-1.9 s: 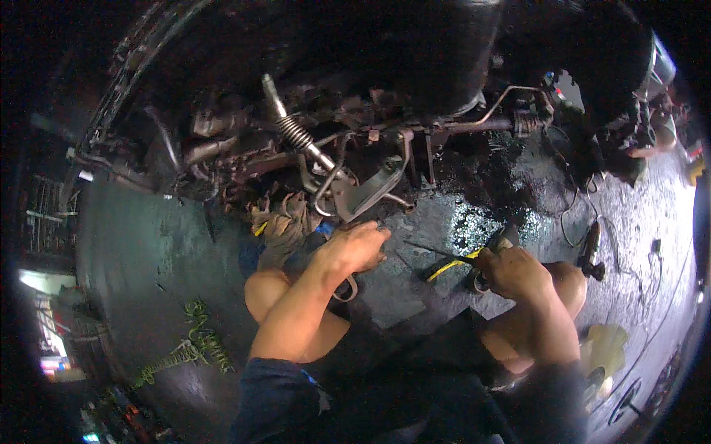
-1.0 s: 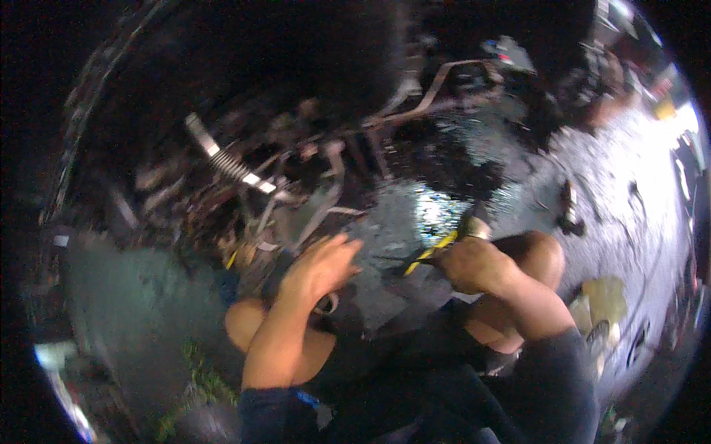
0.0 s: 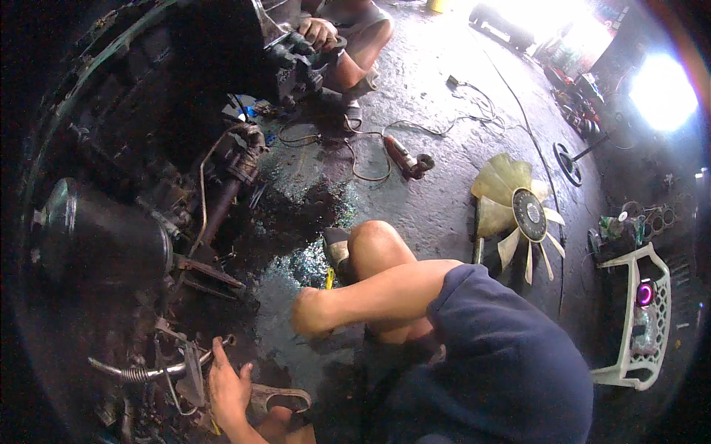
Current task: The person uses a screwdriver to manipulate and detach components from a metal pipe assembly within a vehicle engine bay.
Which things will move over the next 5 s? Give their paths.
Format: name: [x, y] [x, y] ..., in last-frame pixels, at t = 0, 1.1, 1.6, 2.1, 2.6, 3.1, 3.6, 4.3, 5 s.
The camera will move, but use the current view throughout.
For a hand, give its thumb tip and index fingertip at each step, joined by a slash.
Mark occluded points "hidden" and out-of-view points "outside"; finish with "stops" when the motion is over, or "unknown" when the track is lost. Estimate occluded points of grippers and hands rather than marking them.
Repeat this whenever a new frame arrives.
long screwdriver with amber handle: hidden [245, 345] [200, 324] [132, 330] [126, 334] [125, 338] [124, 343] stops
left hand: [247, 371]/[214, 339] [165, 426]/[165, 413] [123, 371]/[125, 355] [105, 330]/[107, 315] [105, 335]/[110, 325] [113, 341]/[115, 328] [108, 342]/[112, 327] [107, 340]/[112, 325] [110, 338]/[118, 323]
right hand: [324, 330]/[317, 324] [299, 316]/[283, 300] [263, 316]/[241, 295] [171, 356]/[149, 345] [168, 355]/[146, 346] [165, 370]/[145, 356] [174, 382]/[143, 363] [169, 389]/[152, 372] [178, 394]/[155, 381]

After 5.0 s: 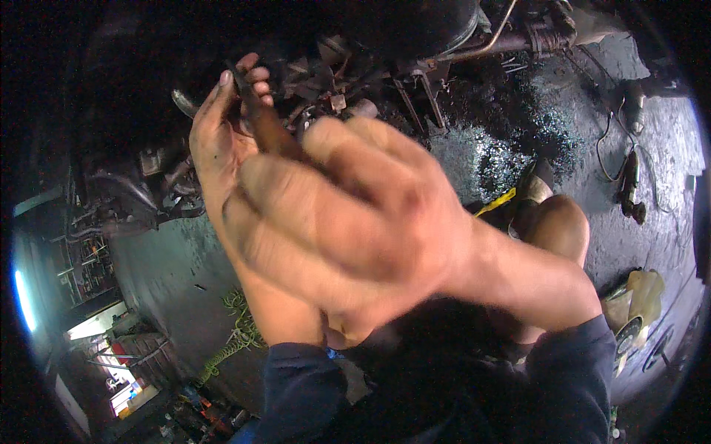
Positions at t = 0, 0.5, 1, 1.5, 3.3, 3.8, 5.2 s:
long screwdriver with amber handle: [250, 100] [262, 94] [259, 97] [260, 100] [284, 111] [271, 117] [272, 114]
left hand: [232, 76]/[264, 63] [234, 73]/[256, 66] [230, 75]/[252, 66] [234, 72]/[259, 60] [248, 66]/[272, 66] [244, 67]/[270, 64] [239, 73]/[265, 72]
right hand: [303, 249]/[274, 208] [303, 226]/[276, 188] [299, 228]/[282, 197] [301, 240]/[280, 205] [329, 239]/[299, 192] [325, 241]/[299, 210] [322, 231]/[293, 196]

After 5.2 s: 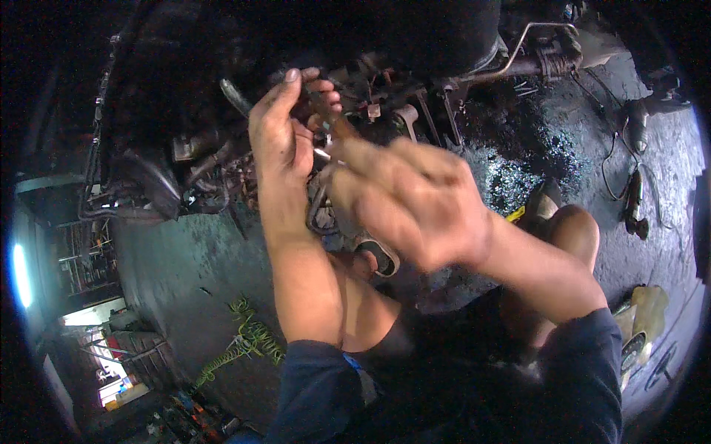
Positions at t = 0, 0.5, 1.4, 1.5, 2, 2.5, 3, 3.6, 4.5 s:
long screwdriver with amber handle: [323, 110] [326, 103] [325, 112] [331, 122] [333, 114] [302, 85] [327, 65] [326, 59] [312, 59]
left hand: [289, 73]/[311, 76] [298, 71]/[316, 74] [311, 68]/[336, 74] [313, 67]/[337, 75] [296, 56]/[326, 60] [279, 36]/[318, 38] [289, 37]/[324, 37] [318, 34]/[317, 48] [323, 30]/[327, 42]
right hand: [363, 212]/[345, 175] [370, 212]/[350, 173] [363, 207]/[338, 210] [367, 209]/[338, 206] [381, 217]/[341, 232] [344, 201]/[306, 194] [332, 140]/[374, 101] [399, 150]/[432, 140] [300, 147]/[321, 127]

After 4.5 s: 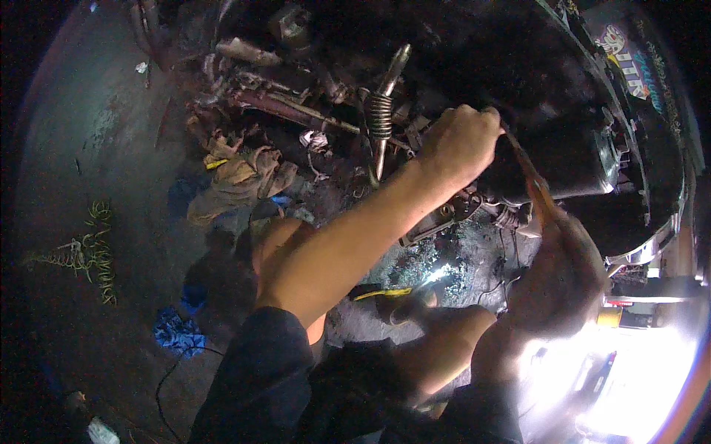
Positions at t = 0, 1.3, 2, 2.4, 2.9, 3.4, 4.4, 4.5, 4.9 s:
long screwdriver with amber handle: [524, 162] [535, 165] [540, 158] [559, 173] [549, 163] [538, 158] [525, 153] [541, 174] [546, 177]
left hand: [507, 132]/[493, 131] [493, 114]/[487, 119] [504, 116]/[496, 122] [513, 112]/[505, 115] [507, 116]/[497, 122] [499, 119]/[492, 125] [506, 132]/[497, 137] [507, 135]/[496, 141] [514, 140]/[502, 145]
right hand: [561, 229]/[567, 231] [572, 237]/[583, 239] [592, 241]/[589, 245] [612, 251]/[618, 254] [598, 234]/[609, 230] [574, 216]/[592, 215] [574, 218]/[586, 223] [569, 221]/[585, 223] [581, 226]/[590, 234]

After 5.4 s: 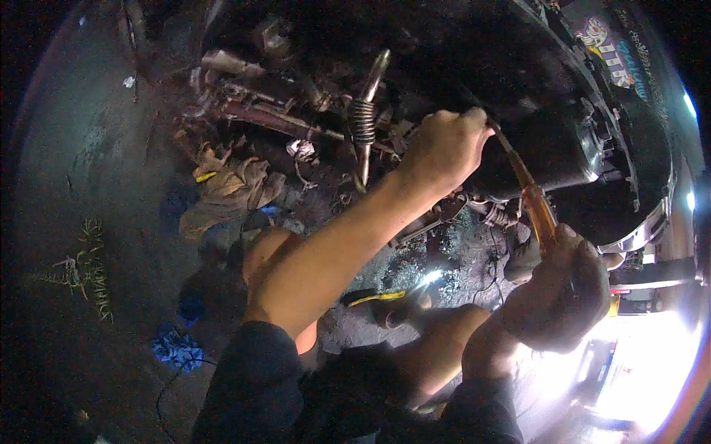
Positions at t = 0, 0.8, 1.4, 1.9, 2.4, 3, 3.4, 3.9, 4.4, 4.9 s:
long screwdriver with amber handle: [518, 165] [515, 158] [540, 171] [536, 171] [523, 161] [529, 170] [508, 145] [527, 158] [532, 196] [495, 213]
left hand: [480, 126]/[472, 131] [498, 138]/[490, 140] [497, 130]/[493, 132] [497, 130]/[484, 136] [497, 131]/[490, 134] [500, 132]/[491, 137] [492, 130]/[484, 136] [495, 124]/[486, 131] [502, 132]/[501, 141] [497, 161]/[495, 165]
right hand: [539, 206]/[551, 206] [551, 214]/[566, 213] [572, 221]/[586, 216] [572, 222]/[581, 225] [558, 218]/[574, 217] [554, 217]/[567, 214] [548, 206]/[560, 205] [559, 212]/[576, 210] [550, 275]/[565, 266] [498, 269]/[508, 256]

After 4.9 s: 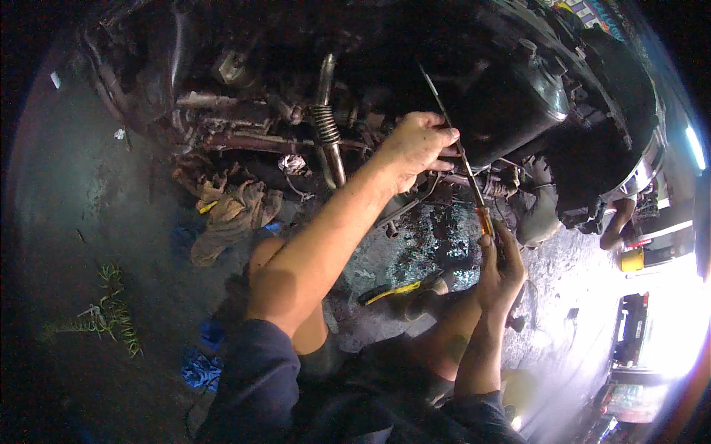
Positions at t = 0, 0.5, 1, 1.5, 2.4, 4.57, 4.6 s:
long screwdriver with amber handle: [472, 183] [490, 177] [479, 157] [476, 167] [482, 176] [486, 165] [482, 162]
left hand: [460, 131]/[461, 136] [466, 137]/[473, 132] [459, 137]/[467, 119] stops
right hand: [490, 239]/[498, 224] [511, 223]/[519, 206] [500, 205]/[509, 186] [495, 209]/[503, 190] [498, 209]/[504, 191] [512, 208]/[520, 190] [507, 205]/[515, 188]

